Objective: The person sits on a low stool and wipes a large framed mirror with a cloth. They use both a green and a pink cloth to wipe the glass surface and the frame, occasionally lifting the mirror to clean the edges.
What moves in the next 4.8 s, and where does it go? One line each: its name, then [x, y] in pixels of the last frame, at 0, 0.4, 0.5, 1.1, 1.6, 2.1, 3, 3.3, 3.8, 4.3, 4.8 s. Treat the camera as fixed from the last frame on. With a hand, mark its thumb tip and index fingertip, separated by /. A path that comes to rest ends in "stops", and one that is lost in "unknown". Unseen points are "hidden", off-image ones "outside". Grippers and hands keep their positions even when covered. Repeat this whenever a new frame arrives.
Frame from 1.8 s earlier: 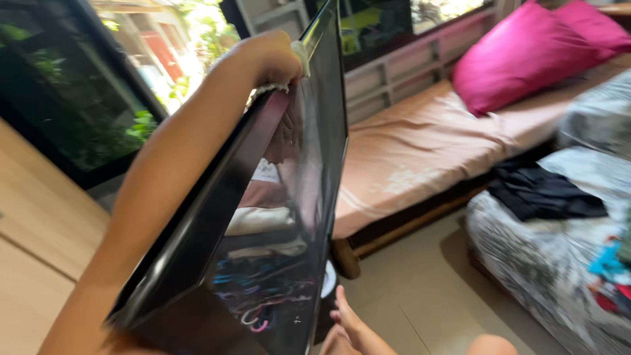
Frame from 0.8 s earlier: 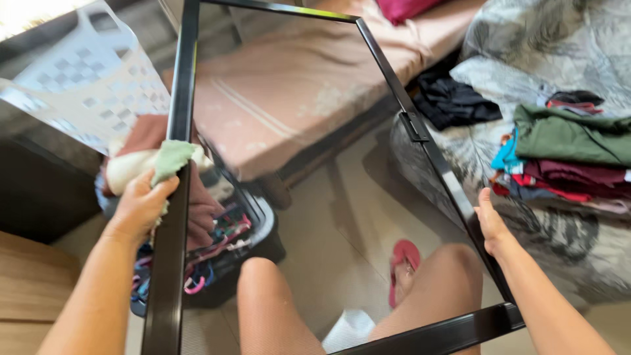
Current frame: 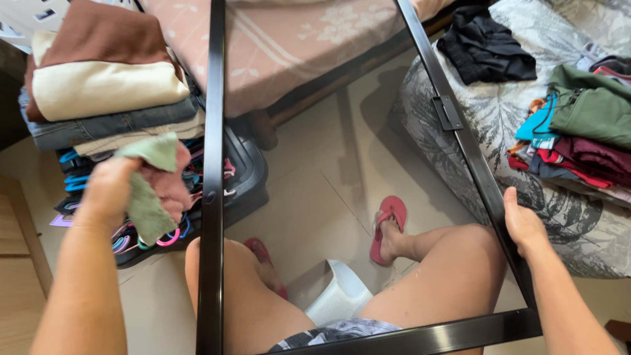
black-framed see-through panel: [333, 123] [328, 117] [330, 116] [333, 113] [335, 112] [332, 109] [329, 102] [325, 105] [336, 116] [337, 116] [342, 123]
two-sided pink and green cloth: [158, 185] [266, 149] [295, 150] [344, 177] [362, 165] [379, 139] [402, 136] [432, 196] [385, 146] [304, 186] [278, 218]
left hand: [135, 161]/[150, 159] [201, 127]/[234, 124] [225, 129]/[257, 118] [358, 207]/[361, 163] [382, 179]/[380, 149] [391, 149]/[395, 128] [426, 141]/[418, 112] [456, 210]/[452, 180] [407, 151]/[397, 123] [326, 192]/[321, 159] [304, 229]/[291, 195]
right hand: [511, 190]/[508, 212] [490, 165]/[484, 173] [490, 165]/[483, 173] [493, 165]/[468, 180] [495, 164]/[469, 175] [494, 164]/[466, 171] [500, 164]/[458, 170] [507, 163]/[468, 165] [504, 167]/[481, 168] [503, 160]/[476, 166] [510, 160]/[484, 167]

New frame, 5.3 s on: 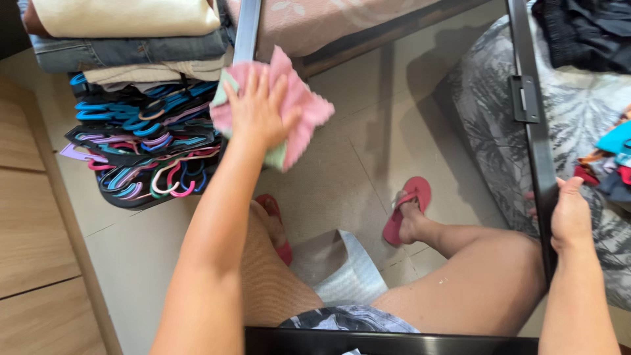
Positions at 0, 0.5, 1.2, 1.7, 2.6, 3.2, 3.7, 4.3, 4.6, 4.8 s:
black-framed see-through panel: [385, 99] [385, 98] [367, 97] [367, 94] [362, 102] stops
two-sided pink and green cloth: [269, 108] [248, 271] [513, 299] [338, 267] [268, 209] [268, 206] [270, 205] [419, 281] [530, 301] [446, 302]
left hand: [297, 113]/[283, 76] [282, 289]/[276, 243] [540, 348]/[563, 319] [333, 292]/[371, 267] [292, 215]/[293, 182] [291, 213]/[293, 180] [293, 213]/[295, 179] [428, 320]/[455, 312] [538, 338]/[562, 321] [443, 340]/[473, 327]
right hand: [580, 178]/[540, 179] [587, 173]/[541, 169] [594, 174]/[526, 169] [582, 174]/[542, 166] [431, 284]/[434, 281] [620, 263]/[594, 264] [622, 262]/[612, 270] [584, 271]/[551, 270] outside/[550, 284] [617, 263]/[554, 258]

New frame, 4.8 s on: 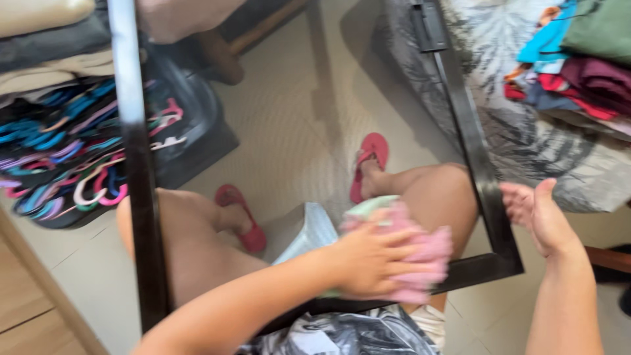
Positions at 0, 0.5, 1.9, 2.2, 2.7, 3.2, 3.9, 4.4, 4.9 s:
black-framed see-through panel: [284, 57] [297, 57] hidden [314, 46] [312, 53] [311, 55] [307, 52] [291, 59] [293, 54]
two-sided pink and green cloth: [394, 249] [177, 244] [109, 202] [40, 240] [168, 221] [163, 232] [193, 220] [186, 123] [233, 210]
left hand: [397, 285]/[425, 267] [207, 269]/[195, 222] [1, 249]/[36, 170] outside [202, 234]/[197, 209] [204, 217]/[208, 196] [90, 280]/[64, 248] [226, 139]/[209, 98] [265, 233]/[255, 189]
right hand: [549, 178]/[499, 188] [506, 115]/[488, 125] unknown

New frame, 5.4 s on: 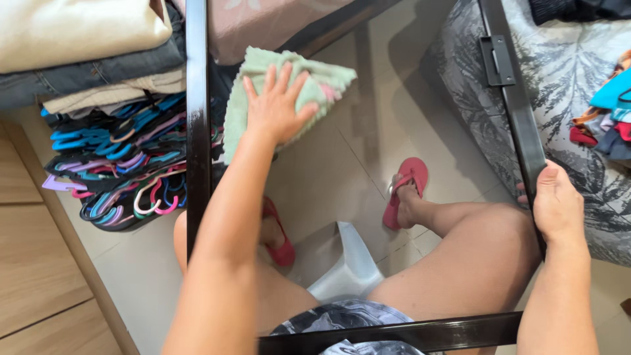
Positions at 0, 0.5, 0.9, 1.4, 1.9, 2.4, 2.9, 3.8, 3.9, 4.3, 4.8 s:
black-framed see-through panel: [353, 79] [359, 72] [345, 69] [354, 66] [350, 57] [353, 60] [343, 49] [343, 54] [344, 54] [340, 51] [346, 54]
two-sided pink and green cloth: [279, 99] [332, 243] [316, 95] [384, 263] [364, 74] [439, 263] [394, 66] [456, 122] [465, 165] [467, 138] [486, 251]
left hand: [317, 113]/[305, 76] [339, 286]/[353, 240] [346, 111]/[334, 75] [393, 297]/[407, 259] [393, 89]/[386, 57] [435, 299]/[462, 264] [425, 84]/[415, 51] [482, 157]/[480, 116] [487, 191]/[487, 146] [497, 171]/[492, 129] [513, 291]/[534, 267]
right hand: [550, 163]/[536, 158] [577, 157]/[533, 165] [567, 164]/[524, 170] [562, 164]/[515, 180] [556, 163]/[512, 178] [551, 165]/[507, 182] [548, 162]/[510, 171] [572, 169]/[506, 167] [574, 170]/[506, 167] [574, 169]/[503, 165] [601, 189]/[516, 172]

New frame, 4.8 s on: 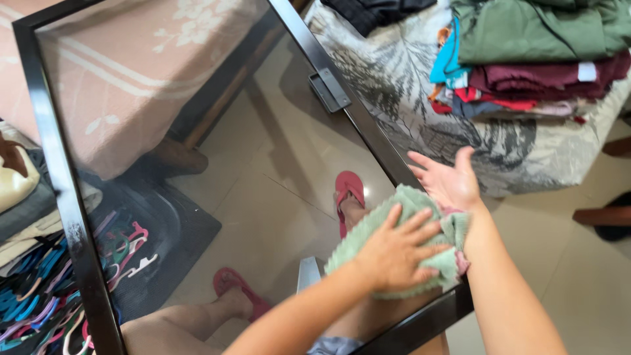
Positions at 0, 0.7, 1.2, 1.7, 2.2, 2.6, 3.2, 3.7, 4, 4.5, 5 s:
black-framed see-through panel: [197, 133] [188, 138] [213, 153] [231, 148] [229, 148] [229, 142] [215, 143] [218, 138] [208, 137] [214, 135] [207, 131]
two-sided pink and green cloth: [402, 244] [403, 223] [351, 305] [182, 350] [132, 204] [228, 295] [179, 158] [275, 243] [222, 128] [324, 259] [267, 109]
left hand: [434, 274]/[446, 241] [436, 262]/[442, 221] [341, 347]/[368, 319] outside/[167, 330] [167, 212]/[139, 191] [254, 324]/[242, 281] [215, 167]/[193, 143] [296, 276]/[288, 234] [252, 136]/[234, 111] [337, 297]/[330, 249] [294, 125]/[278, 97]
right hand: [471, 144]/[405, 156] [527, 127]/[486, 122] [389, 150]/[410, 128] [409, 131]/[427, 137] [407, 133]/[425, 139] [405, 132]/[423, 139] [399, 138]/[416, 141] [399, 138]/[418, 140] [394, 141]/[413, 142] [395, 142]/[414, 141] [389, 145]/[409, 144]

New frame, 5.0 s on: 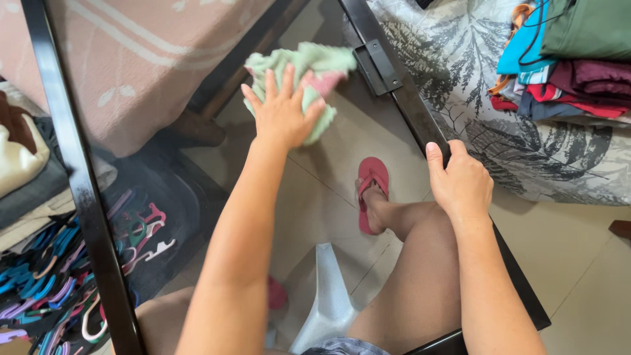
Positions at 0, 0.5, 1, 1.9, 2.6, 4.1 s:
black-framed see-through panel: [229, 108] [231, 122] [230, 138] [220, 118] [219, 111] [246, 128]
two-sided pink and green cloth: [296, 89] [373, 266] [202, 311] [376, 189] [416, 240] [332, 289]
left hand: [325, 111]/[310, 77] [358, 302]/[364, 274] [147, 322]/[173, 291] [401, 208]/[418, 177] [450, 270]/[456, 221] [365, 306]/[378, 258]
right hand: [431, 146]/[450, 147] [439, 148]/[457, 149] [376, 198]/[380, 189] [518, 173]/[461, 178] [512, 171]/[455, 177] [472, 172]/[469, 173]

